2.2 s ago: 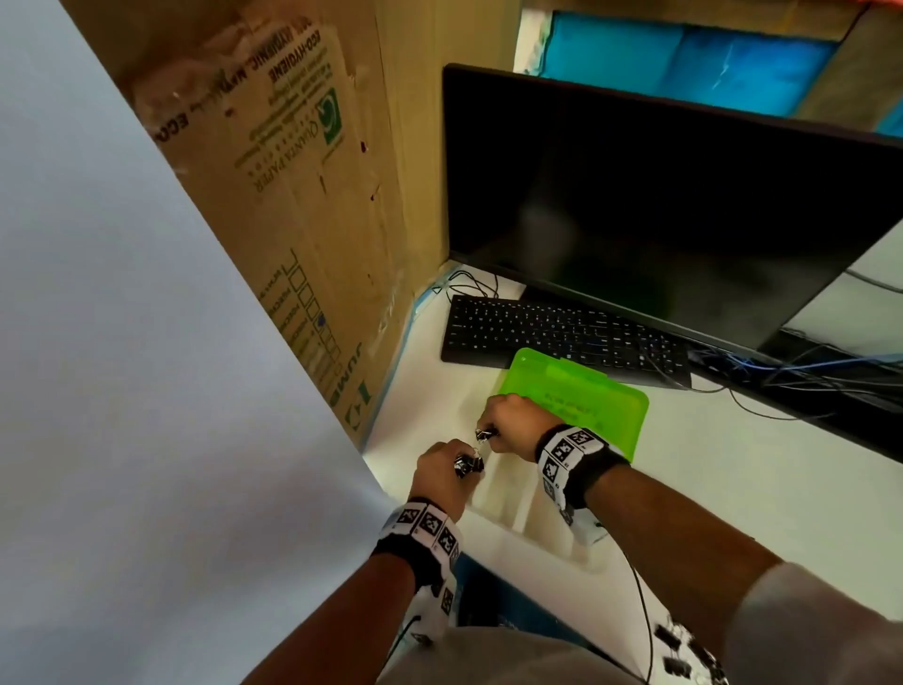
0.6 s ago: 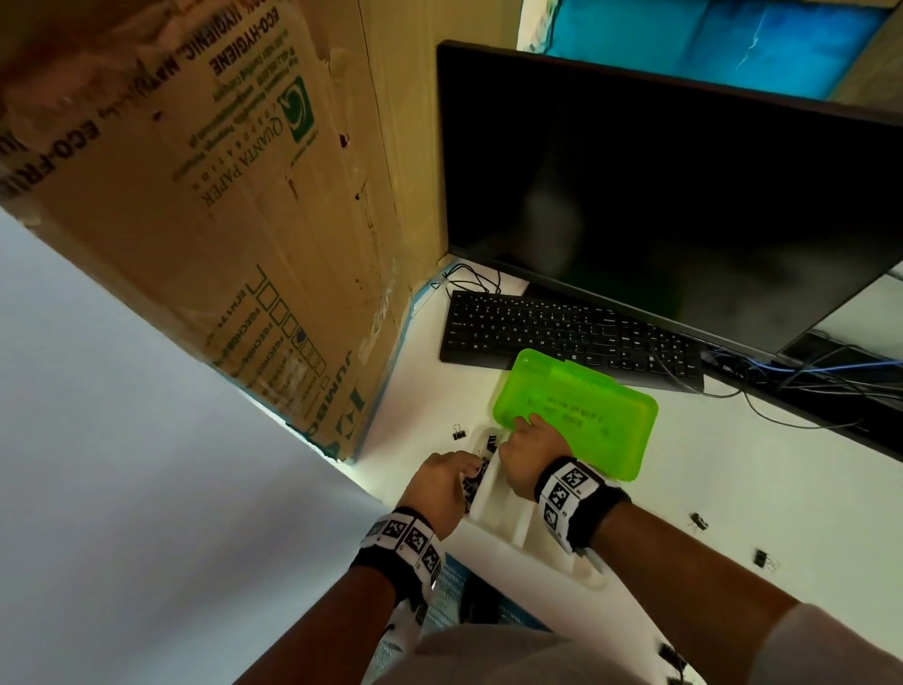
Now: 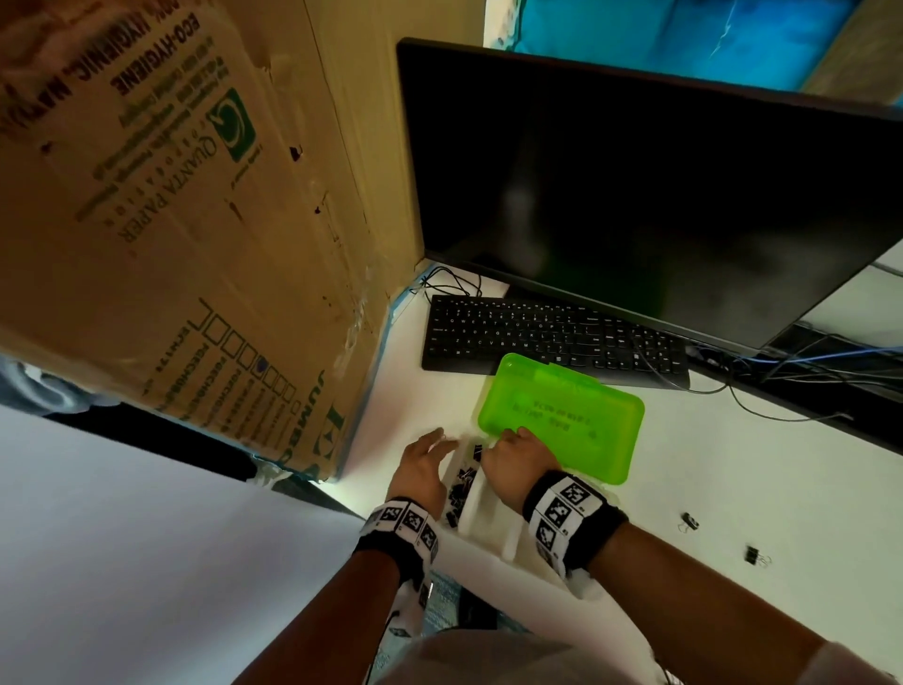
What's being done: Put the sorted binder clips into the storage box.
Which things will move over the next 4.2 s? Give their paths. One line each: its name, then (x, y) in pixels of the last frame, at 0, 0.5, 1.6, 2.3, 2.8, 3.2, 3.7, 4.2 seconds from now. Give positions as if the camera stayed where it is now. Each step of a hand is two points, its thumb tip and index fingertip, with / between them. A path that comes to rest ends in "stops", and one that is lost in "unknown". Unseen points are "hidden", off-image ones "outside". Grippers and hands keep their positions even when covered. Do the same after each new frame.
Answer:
tiny black binder clip: (689, 521) (689, 521) (689, 521) hidden hidden (652, 533) (437, 486) hidden
tiny black binder clip: (752, 555) (752, 555) (752, 555) (807, 631) (795, 604) (730, 514) (480, 474) hidden
left hand: (424, 480)/(456, 440) (435, 455)/(449, 446) (505, 460)/(519, 441) (699, 570)/(718, 563) (682, 559)/(686, 560) (643, 524)/(661, 525) (449, 485)/(462, 481) (447, 497)/(458, 470)
right hand: (505, 461)/(504, 460) (485, 440)/(474, 445) (700, 559)/(697, 497) (728, 596)/(721, 579) (730, 583)/(726, 569) (689, 508)/(693, 497) (491, 464)/(489, 452) (466, 461)/(465, 462)

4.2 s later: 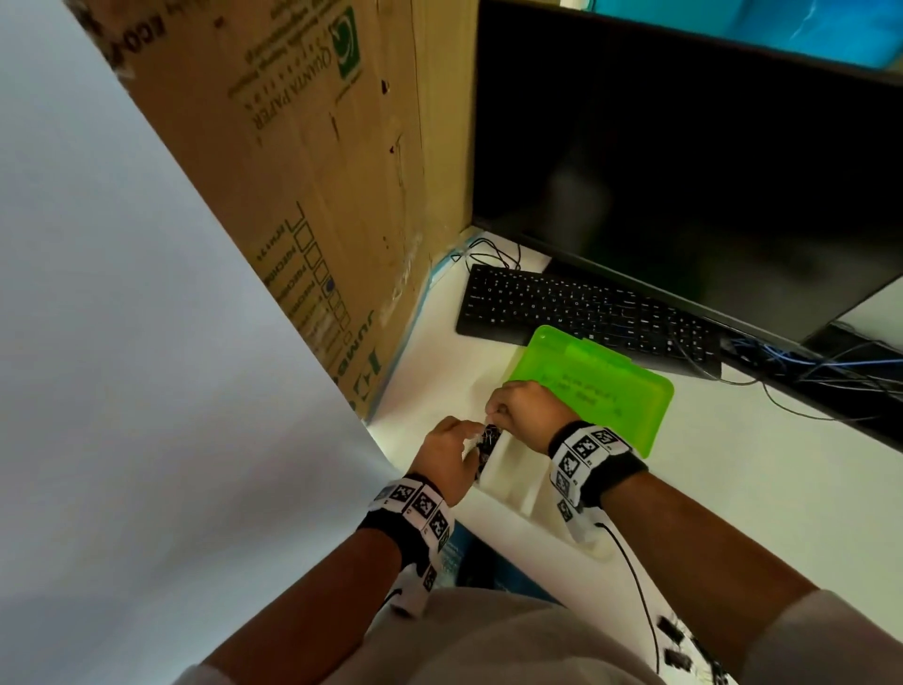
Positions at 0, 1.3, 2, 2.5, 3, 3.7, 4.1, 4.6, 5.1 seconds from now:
bunch of small black binder clips: hidden (688, 632) (683, 582) (695, 557) (610, 473) (515, 464) (534, 452) (516, 482) (516, 482)
bunch of small black binder clips: hidden (740, 643) (738, 617) (775, 598) (679, 462) (532, 433) (531, 442) (529, 454) (529, 454)
bunch of small black binder clips: hidden hidden hidden hidden hidden hidden hidden (675, 582) (697, 596)
bunch of small black binder clips: hidden hidden hidden hidden hidden hidden hidden (730, 596) (717, 611)
left hand: (472, 449)/(485, 426) (698, 673)/(742, 604) (692, 571)/(697, 578) (706, 552)/(715, 564) (624, 478)/(631, 483) (516, 466)/(521, 464) (524, 462)/(539, 446) (658, 593)/(700, 557) (686, 584)/(697, 565)
right hand: (494, 417)/(492, 419) outside/(758, 615) (751, 629)/(743, 624) (772, 617)/(771, 613) (667, 484)/(665, 480) (528, 443)/(524, 444) (558, 441)/(543, 435) (739, 622)/(722, 539) (712, 620)/(708, 571)

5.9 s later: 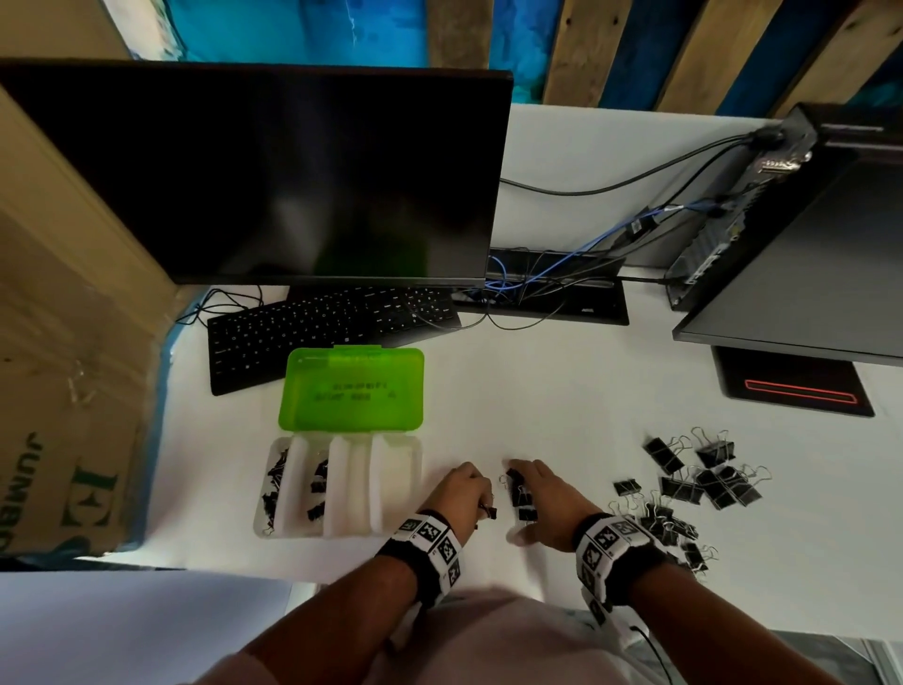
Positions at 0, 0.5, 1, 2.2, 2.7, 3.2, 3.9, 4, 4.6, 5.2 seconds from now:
bunch of small black binder clips: (488, 511) (484, 503) (464, 478) (308, 503) (310, 503) (310, 503) hidden hidden hidden hidden
bunch of small black binder clips: (521, 496) (512, 489) (509, 478) (311, 466) (315, 472) (315, 472) hidden hidden hidden hidden
small black binder clip: hidden hidden hidden hidden (493, 476) (562, 527) (476, 443) (440, 412) (317, 459) hidden
left hand: (478, 498)/(487, 495) (466, 503)/(476, 506) (454, 483)/(459, 485) (305, 511)/(310, 496) (407, 477)/(418, 467) (498, 495)/(518, 468) (373, 468)/(383, 466) (333, 471)/(337, 464) (304, 485)/(306, 484) (545, 503)/(556, 477)
right hand: (512, 539)/(506, 462) (519, 499)/(506, 473) (510, 494)/(500, 484) (301, 474)/(289, 457) (487, 430)/(459, 427) (564, 540)/(557, 513) (479, 440)/(481, 441) (448, 414)/(447, 417) (344, 461)/(324, 452) (672, 515)/(657, 505)

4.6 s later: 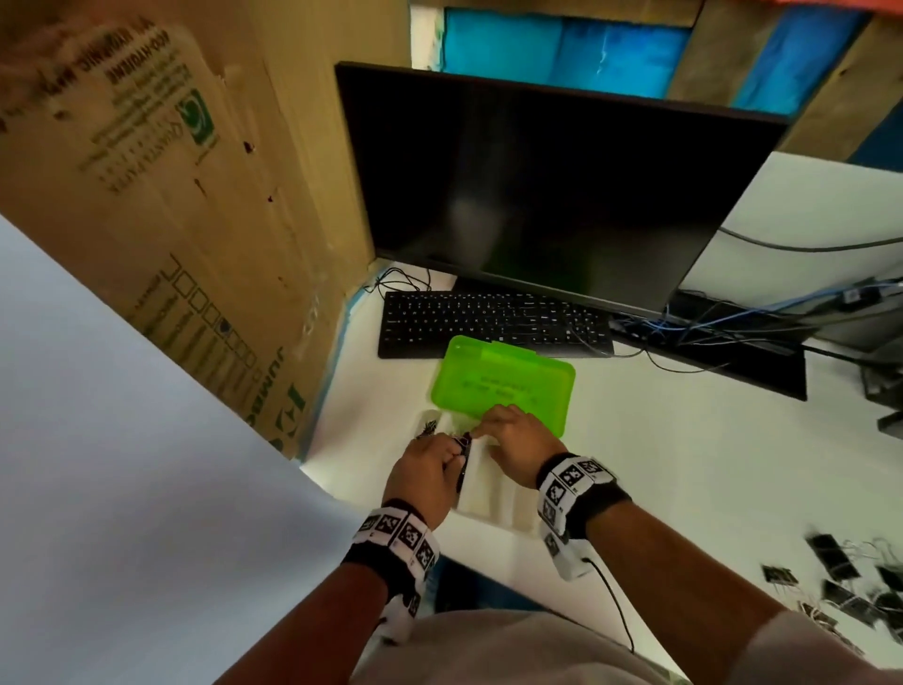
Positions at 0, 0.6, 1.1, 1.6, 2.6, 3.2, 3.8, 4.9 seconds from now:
bunch of medium black binder clips: (841, 625) (841, 625) (833, 619) (738, 565) (528, 464) (489, 479) (494, 474) (492, 485)
bunch of medium black binder clips: (883, 674) (883, 674) (855, 649) (781, 589) (572, 446) (499, 444) (498, 454) (498, 454)
left hand: (456, 457)/(457, 456) (686, 558)/(701, 536) (770, 645)/(828, 591) (708, 580)/(716, 558) (545, 475)/(530, 458) (500, 488)/(484, 451) (512, 488)/(493, 456) (610, 522)/(624, 527)
right hand: (491, 448)/(472, 434) (850, 626)/(829, 608) (813, 664)/(824, 603) (759, 590)/(745, 574) (560, 456)/(553, 445) (492, 456)/(484, 441) (543, 455)/(521, 449) (656, 523)/(658, 528)

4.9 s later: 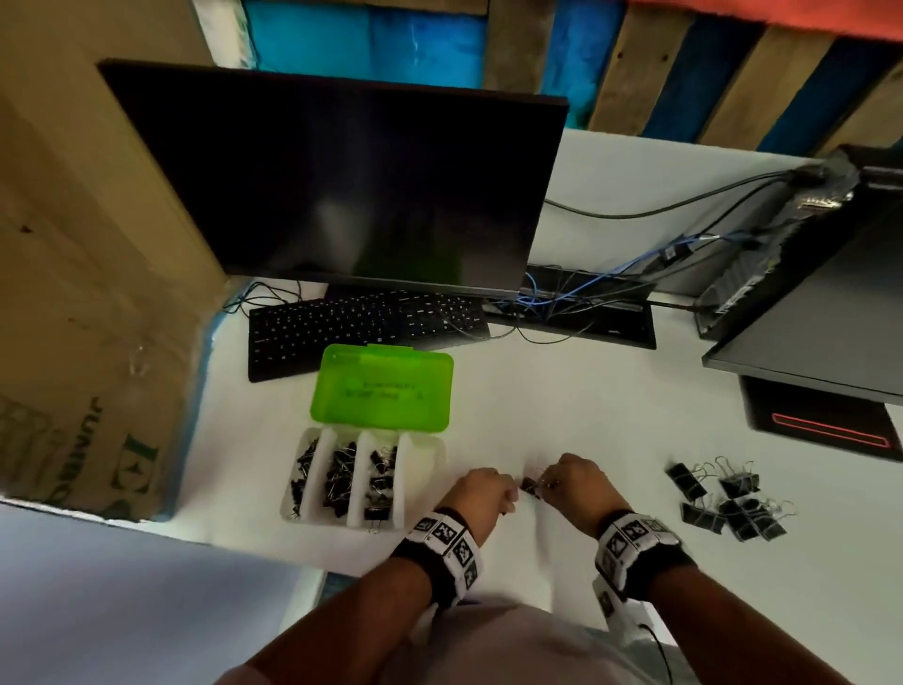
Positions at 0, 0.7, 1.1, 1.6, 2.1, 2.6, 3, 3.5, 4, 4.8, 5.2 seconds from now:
medium black binder clip: (531, 486) (388, 456) (379, 455) hidden hidden hidden hidden hidden hidden hidden hidden
large black binder clip: (686, 482) (686, 482) (686, 482) (686, 482) (686, 482) (686, 482) (653, 468) (610, 480) (542, 472) (424, 459) (413, 469)
large black binder clip: hidden hidden hidden hidden hidden (705, 510) (666, 517) (653, 509) (627, 504) (443, 449) (431, 464)
left hand: (495, 499)/(510, 501) (395, 508)/(388, 495) (374, 506)/(394, 491) (383, 500)/(390, 494) (488, 477)/(504, 462) (629, 501)/(644, 461) (642, 511)/(663, 494) (619, 494)/(613, 483) (589, 481)/(585, 476) (440, 460)/(427, 452) (419, 472)/(413, 441)
right hand: (537, 489)/(541, 493) (396, 452)/(375, 454) (387, 444)/(376, 436) (390, 464)/(378, 461) (617, 460)/(608, 440) (716, 521)/(704, 493) (699, 523)/(689, 508) (673, 506)/(673, 501) (647, 497)/(652, 478) (446, 443)/(457, 453) (443, 449)/(435, 445)

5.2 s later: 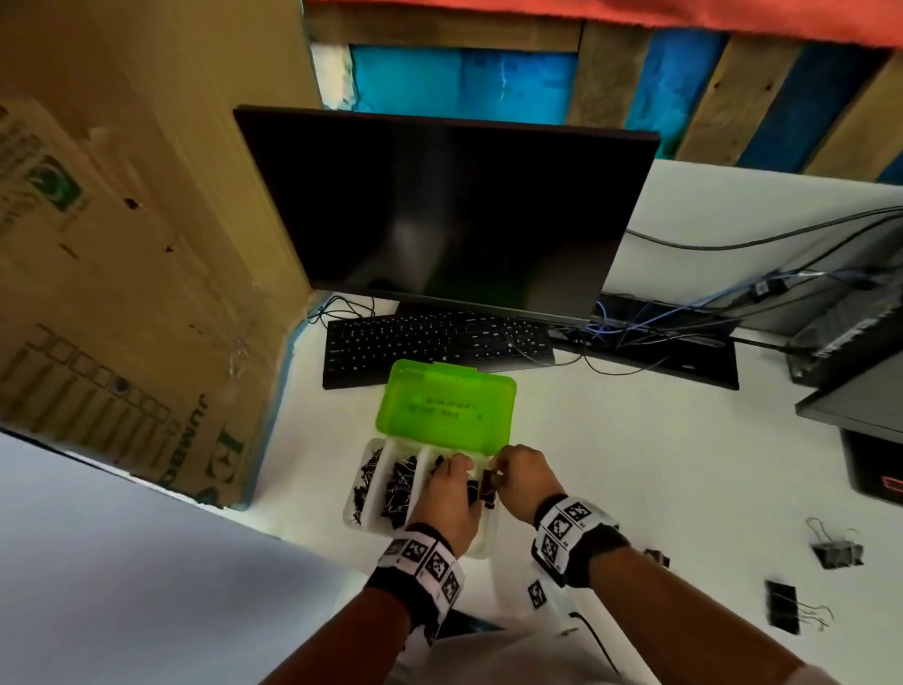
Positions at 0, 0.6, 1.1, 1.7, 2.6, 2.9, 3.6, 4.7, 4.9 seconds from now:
large black binder clip: (656, 559) (656, 559) (656, 559) (646, 566) (475, 512) (472, 520) (470, 524) stops
large black binder clip: (783, 606) (783, 606) (749, 580) (713, 551) (491, 503) (487, 500) (481, 500) (479, 513) (482, 516)
left hand: (478, 495)/(473, 463) (451, 490)/(476, 471) (629, 556)/(648, 534) (646, 564)/(652, 559) (485, 528)/(475, 491) (482, 529)/(480, 502) (466, 552)/(467, 510) (450, 529)/(467, 513) (467, 530)/(477, 510)
right hand: (502, 474)/(494, 469) (501, 468)/(489, 467) (752, 536)/(746, 524) (702, 566)/(702, 548) (490, 526)/(485, 487) (499, 499)/(493, 487) (500, 507)/(487, 492) (494, 510)/(475, 489) (491, 519)/(478, 504)

